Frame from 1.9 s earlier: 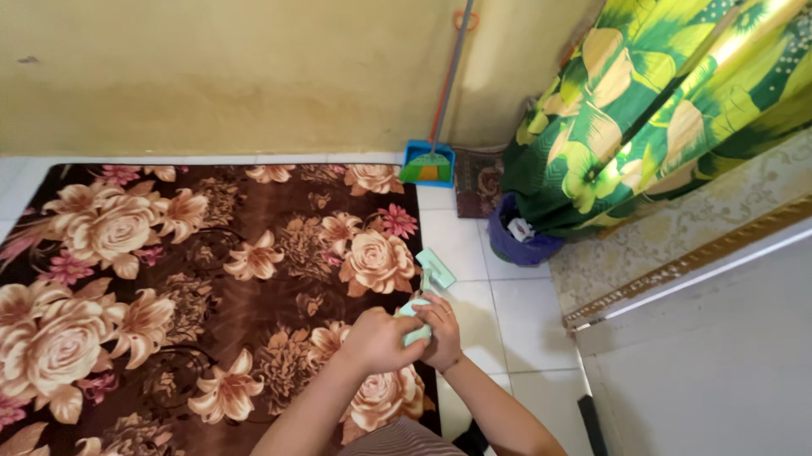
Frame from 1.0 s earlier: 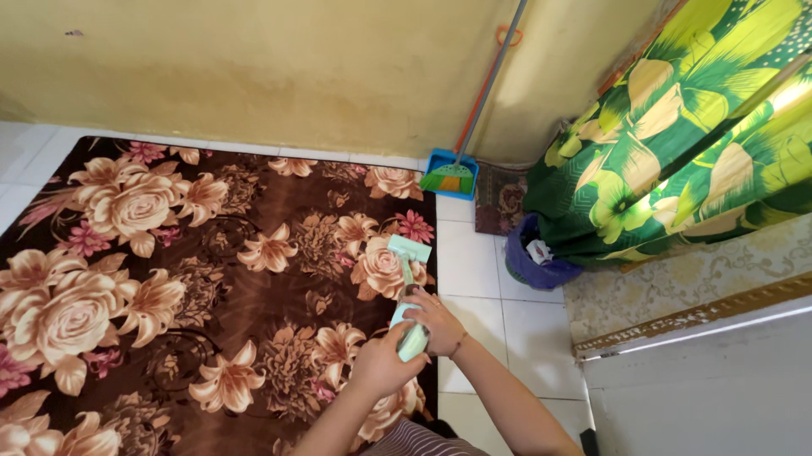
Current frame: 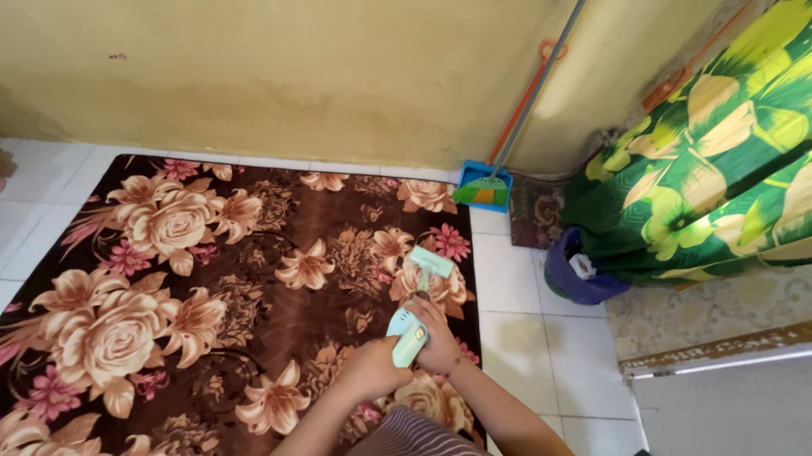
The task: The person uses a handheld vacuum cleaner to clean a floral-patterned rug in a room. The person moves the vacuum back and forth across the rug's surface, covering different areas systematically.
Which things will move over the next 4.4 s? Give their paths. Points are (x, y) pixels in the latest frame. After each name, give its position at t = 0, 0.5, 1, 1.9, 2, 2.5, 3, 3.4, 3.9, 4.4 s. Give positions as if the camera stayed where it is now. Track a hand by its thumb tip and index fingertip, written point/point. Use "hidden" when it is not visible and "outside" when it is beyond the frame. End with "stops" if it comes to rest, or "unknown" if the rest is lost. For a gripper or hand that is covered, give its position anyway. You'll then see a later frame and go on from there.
mint green stick vacuum cleaner: (411, 313) (388, 273) (411, 196) (351, 267) (348, 270) (380, 241) (399, 215) (352, 246) (361, 241) (383, 214)
left hand: (407, 373)/(403, 351) (381, 332)/(380, 309) (427, 233)/(415, 213) (337, 325)/(334, 314) (331, 332)/(330, 318) (375, 294)/(373, 276) (395, 259)/(389, 247) (339, 296)/(337, 281) (353, 294)/(352, 278) (381, 261)/(379, 245)
right hand: (404, 341)/(406, 308) (382, 308)/(384, 281) (407, 235)/(409, 211) (341, 311)/(342, 282) (335, 313)/(337, 287) (376, 283)/(372, 260) (394, 260)/(391, 237) (342, 293)/(342, 265) (355, 289)/(354, 265) (381, 257)/(375, 235)

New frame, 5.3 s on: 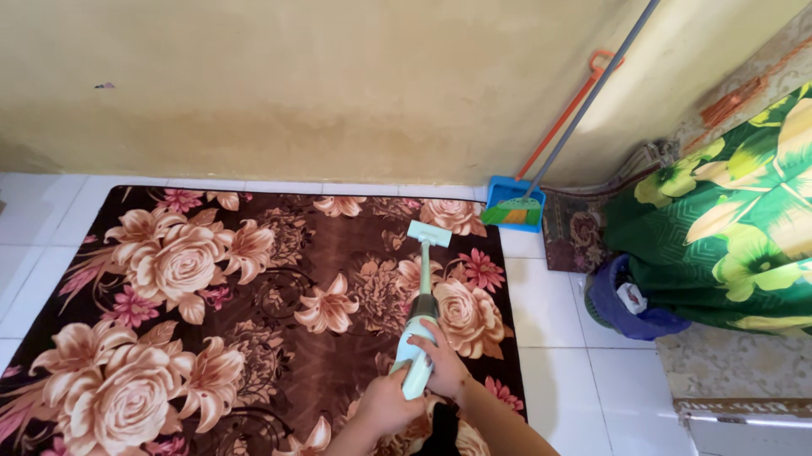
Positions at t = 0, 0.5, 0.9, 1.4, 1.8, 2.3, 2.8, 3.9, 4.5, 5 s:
mint green stick vacuum cleaner: (421, 317) (436, 303) (441, 379) (424, 447) (460, 411) (495, 410) outside (412, 383) outside outside
left hand: (427, 400)/(416, 373) (441, 380)/(434, 351) outside/(414, 448) outside outside outside outside outside/(402, 449) outside outside
right hand: (418, 372)/(411, 344) (439, 352)/(426, 330) (426, 431)/(427, 388) outside/(412, 450) outside/(440, 428) (476, 454)/(483, 410) outside (406, 420)/(422, 378) outside/(259, 455) outside/(233, 451)

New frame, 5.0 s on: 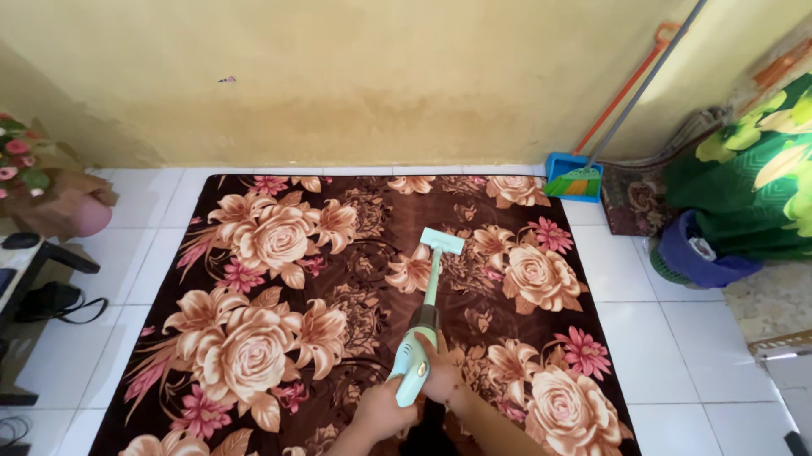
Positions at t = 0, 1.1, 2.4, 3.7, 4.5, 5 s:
mint green stick vacuum cleaner: (421, 328) (386, 279) (393, 225) (322, 233) (299, 245) (223, 299)
left hand: (410, 407)/(409, 388) (364, 337)/(360, 314) (380, 269)/(378, 260) (301, 282)/(302, 277) (281, 295)/(277, 287) (191, 365)/(195, 351)
right hand: (410, 374)/(419, 331) (368, 319)/(386, 284) (381, 265)/(391, 232) (311, 274)/(321, 240) (287, 288)/(298, 247) (202, 346)/(227, 297)

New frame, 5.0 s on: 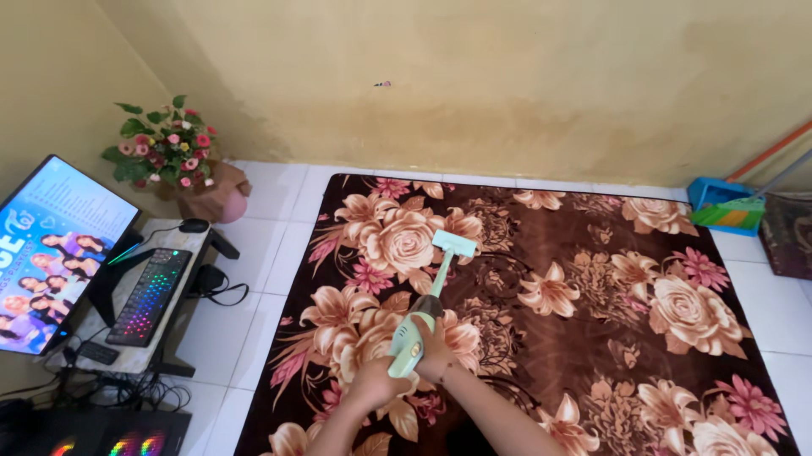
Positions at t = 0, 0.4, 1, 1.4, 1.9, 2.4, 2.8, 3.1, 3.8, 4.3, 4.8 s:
mint green stick vacuum cleaner: (421, 315) (448, 281) (476, 230) (438, 257) (381, 299) (405, 269) (429, 215) (430, 210) (369, 242) (315, 259) (360, 236)
left hand: (408, 384)/(400, 368) (449, 341)/(443, 333) (491, 279)/(475, 276) (439, 308)/(430, 304) (370, 361)/(366, 348) (401, 326)/(396, 314) (436, 257)/(430, 256) (436, 256)/(425, 254) (357, 290)/(357, 285) (285, 307)/(291, 301) (349, 282)/(345, 274)
right hand: (399, 361)/(417, 312) (439, 323)/(444, 285) (473, 272)/(473, 229) (430, 298)/(436, 256) (368, 342)/(383, 296) (406, 306)/(406, 274) (430, 220)/(434, 222) (431, 244)/(427, 215) (361, 282)/(370, 242) (305, 301)/(320, 257) (352, 278)/(357, 241)

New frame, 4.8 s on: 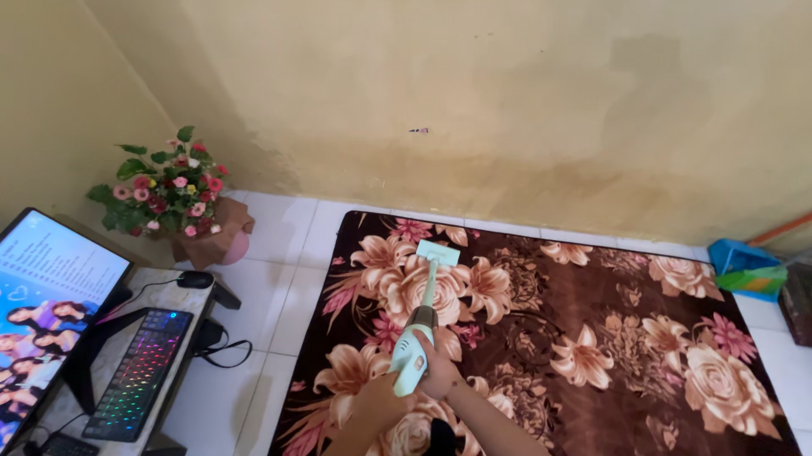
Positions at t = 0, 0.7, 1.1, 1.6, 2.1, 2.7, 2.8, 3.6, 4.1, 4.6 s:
mint green stick vacuum cleaner: (419, 327) (413, 328) (398, 356) (444, 293) (436, 293) (313, 356) (310, 357) (341, 274) (279, 318) (190, 370)
left hand: (416, 396)/(405, 378) (403, 399)/(394, 377) (362, 434)/(358, 419) (431, 351)/(426, 339) (426, 349)/(415, 340) (299, 436)/(289, 422) (300, 437)/(293, 427) (337, 324)/(331, 318) (264, 384)/(256, 373) (170, 445)/(165, 434)
right hand: (406, 375)/(412, 329) (399, 373)/(410, 323) (384, 403)/(391, 354) (439, 340)/(442, 299) (421, 334)/(433, 284) (307, 405)/(311, 350) (300, 405)/(302, 355) (338, 319)/(343, 277) (277, 358)/(286, 311) (201, 411)/(211, 354)

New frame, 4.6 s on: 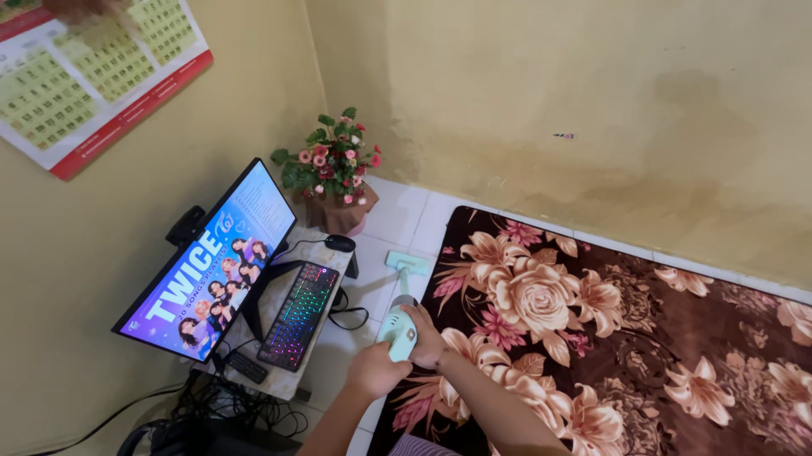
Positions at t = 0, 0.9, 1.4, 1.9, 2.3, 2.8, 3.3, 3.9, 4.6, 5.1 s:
mint green stick vacuum cleaner: (401, 313) (446, 226) (442, 211) (427, 225) (385, 248) (381, 274) (402, 285) (433, 311) (416, 336) (347, 412)
left hand: (408, 365)/(393, 359) (460, 263)/(445, 258) (454, 241)/(437, 237) (448, 260)/(428, 256) (391, 280)/(374, 273) (392, 320)/(381, 310) (416, 328)/(402, 322) (462, 357)/(439, 352) (440, 389)/(413, 389) outside
right hand: (396, 351)/(404, 306) (444, 259)/(447, 226) (437, 247)/(440, 210) (429, 260)/(427, 229) (382, 281)/(383, 239) (383, 307)/(381, 274) (403, 320)/(407, 278) (450, 354)/(432, 312) (432, 384)/(412, 335) (344, 451)/(347, 391)

